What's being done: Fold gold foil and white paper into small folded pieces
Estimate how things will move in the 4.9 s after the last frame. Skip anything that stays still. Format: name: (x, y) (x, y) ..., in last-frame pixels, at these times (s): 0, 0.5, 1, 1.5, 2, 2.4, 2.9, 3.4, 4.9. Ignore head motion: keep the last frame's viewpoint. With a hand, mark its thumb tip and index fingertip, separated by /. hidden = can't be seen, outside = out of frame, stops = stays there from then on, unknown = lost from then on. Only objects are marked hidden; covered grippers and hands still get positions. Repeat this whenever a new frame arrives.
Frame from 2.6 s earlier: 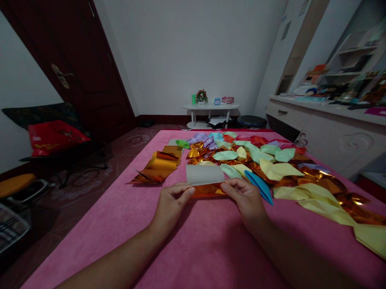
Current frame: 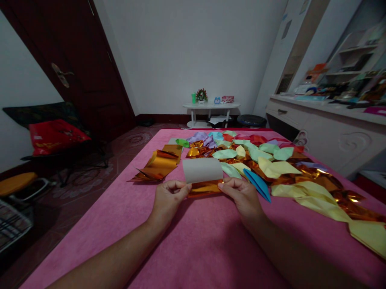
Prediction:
gold foil sheet with white backing: (203, 178) (202, 184) (201, 186) (199, 188) (200, 185) (200, 188) (200, 187) (199, 188) (201, 185)
left hand: (193, 186)/(190, 193) (193, 191)/(185, 192) (190, 195)/(187, 193) (192, 196)/(198, 191) (205, 204)/(215, 207) (192, 211)/(202, 212) (196, 212)/(205, 210) (196, 213)/(203, 212) (193, 196)/(181, 200)
right hand: (218, 184)/(224, 193) (216, 189)/(225, 194) (215, 190)/(220, 190) (216, 193)/(214, 192) (217, 193)/(214, 194) (216, 192)/(214, 194) (217, 193)/(211, 189) (204, 219)/(207, 194) (219, 194)/(218, 198)

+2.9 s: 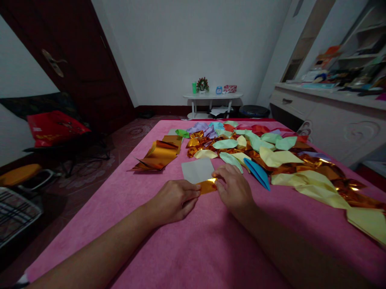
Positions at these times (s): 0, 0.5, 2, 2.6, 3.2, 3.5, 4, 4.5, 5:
gold foil sheet with white backing: (200, 176) (199, 177) (201, 175) (197, 192) (204, 195) (206, 191) (207, 206) (201, 184) (198, 170)
left hand: (196, 200)/(204, 198) (196, 201)/(202, 200) (193, 185)/(181, 189) (195, 183)/(197, 184) (201, 182)/(193, 192) (194, 173)/(190, 183) (198, 182)/(197, 192) (190, 173)/(189, 176) (187, 177)/(188, 178)
right hand: (217, 182)/(211, 178) (203, 206)/(207, 183) (218, 183)/(217, 187) (211, 181)/(211, 168) (209, 178)/(212, 182) (215, 173)/(217, 179) (208, 180)/(210, 186) (212, 172)/(214, 176) (216, 173)/(217, 170)

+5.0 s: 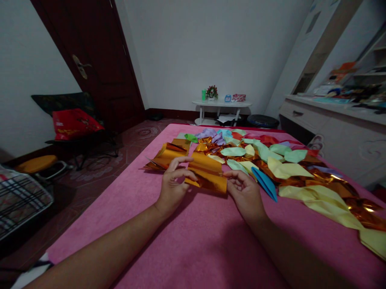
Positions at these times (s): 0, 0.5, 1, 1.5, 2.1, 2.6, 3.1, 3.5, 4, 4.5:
gold foil sheet with white backing: (206, 174) (211, 178) (214, 179) (211, 175) (209, 176) (208, 177) (209, 180) (207, 177) stops
left hand: (196, 180)/(197, 181) (200, 181)/(201, 184) (205, 184)/(206, 174) (204, 184)/(205, 177) (208, 189)/(209, 184) (206, 183)/(207, 182) (205, 182)/(206, 192) (205, 181)/(207, 183) (203, 178)/(205, 180) (203, 180)/(203, 180)
right hand: (223, 179)/(225, 176) (223, 179)/(227, 170) (228, 176)/(226, 172) (217, 186)/(216, 177) (216, 187)/(213, 183) (219, 183)/(216, 181) (217, 184)/(214, 173) (223, 182)/(216, 173) (216, 186)/(217, 181) (218, 186)/(218, 184)

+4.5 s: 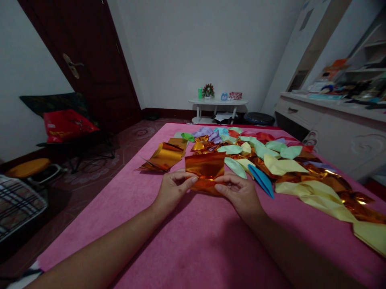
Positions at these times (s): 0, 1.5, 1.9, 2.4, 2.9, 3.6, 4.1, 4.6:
gold foil sheet with white backing: (205, 173) (207, 172) (206, 174) (206, 173) (206, 172) (207, 183) (206, 185) (206, 189)
left hand: (199, 179)/(199, 179) (199, 180)/(196, 180) (199, 180)/(196, 181) (197, 178)/(195, 179) (199, 181)/(195, 176) (196, 180)/(198, 181) (195, 180)/(196, 183) (203, 184)/(205, 186)
right hand: (215, 184)/(215, 182) (219, 180)/(223, 182) (219, 180)/(223, 182) (218, 180)/(222, 182) (218, 180)/(222, 183) (216, 182)/(218, 174) (216, 182)/(217, 181) (215, 182)/(217, 187)

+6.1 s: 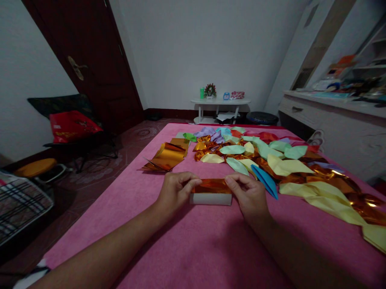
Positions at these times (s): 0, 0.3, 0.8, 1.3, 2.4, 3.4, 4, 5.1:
gold foil sheet with white backing: (212, 192) (211, 195) (210, 199) (211, 199) (211, 198) (207, 179) (216, 209) (217, 191)
left hand: (200, 180)/(201, 188) (203, 183)/(204, 191) (204, 185)/(207, 193) (204, 182)/(202, 189) (205, 181)/(205, 189) (208, 178)/(215, 195) (210, 201)/(202, 209) (193, 167)/(194, 174)
right hand: (226, 177)/(224, 184) (219, 181)/(217, 187) (215, 185)/(214, 191) (218, 184)/(217, 188) (214, 185)/(217, 188) (214, 190)/(209, 186) (215, 185)/(214, 172) (233, 182)/(235, 183)

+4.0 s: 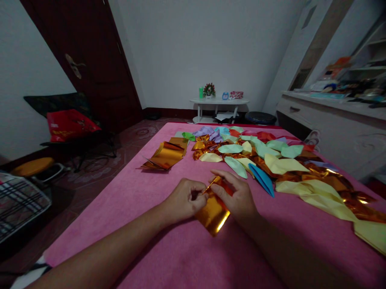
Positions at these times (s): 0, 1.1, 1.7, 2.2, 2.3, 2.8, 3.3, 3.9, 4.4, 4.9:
gold foil sheet with white backing: (214, 206) (215, 189) (221, 199) (218, 203) (217, 198) (210, 178) (202, 172) (209, 194) (210, 189) (207, 195)
left hand: (208, 198)/(200, 206) (192, 166)/(193, 173) (212, 189)/(212, 184) (221, 211)/(217, 174) (218, 201)/(215, 177) (206, 180)/(195, 166) (196, 173)/(185, 161) (203, 173)/(200, 171) (200, 180)/(195, 175) (193, 189)/(195, 186)
right hand: (213, 183)/(212, 170) (230, 181)/(232, 181) (231, 176)/(233, 179) (217, 183)/(216, 176) (220, 177)/(217, 173) (219, 177)/(218, 174) (224, 173)/(221, 163) (217, 180)/(218, 173) (226, 183)/(215, 186) (228, 195)/(212, 196)

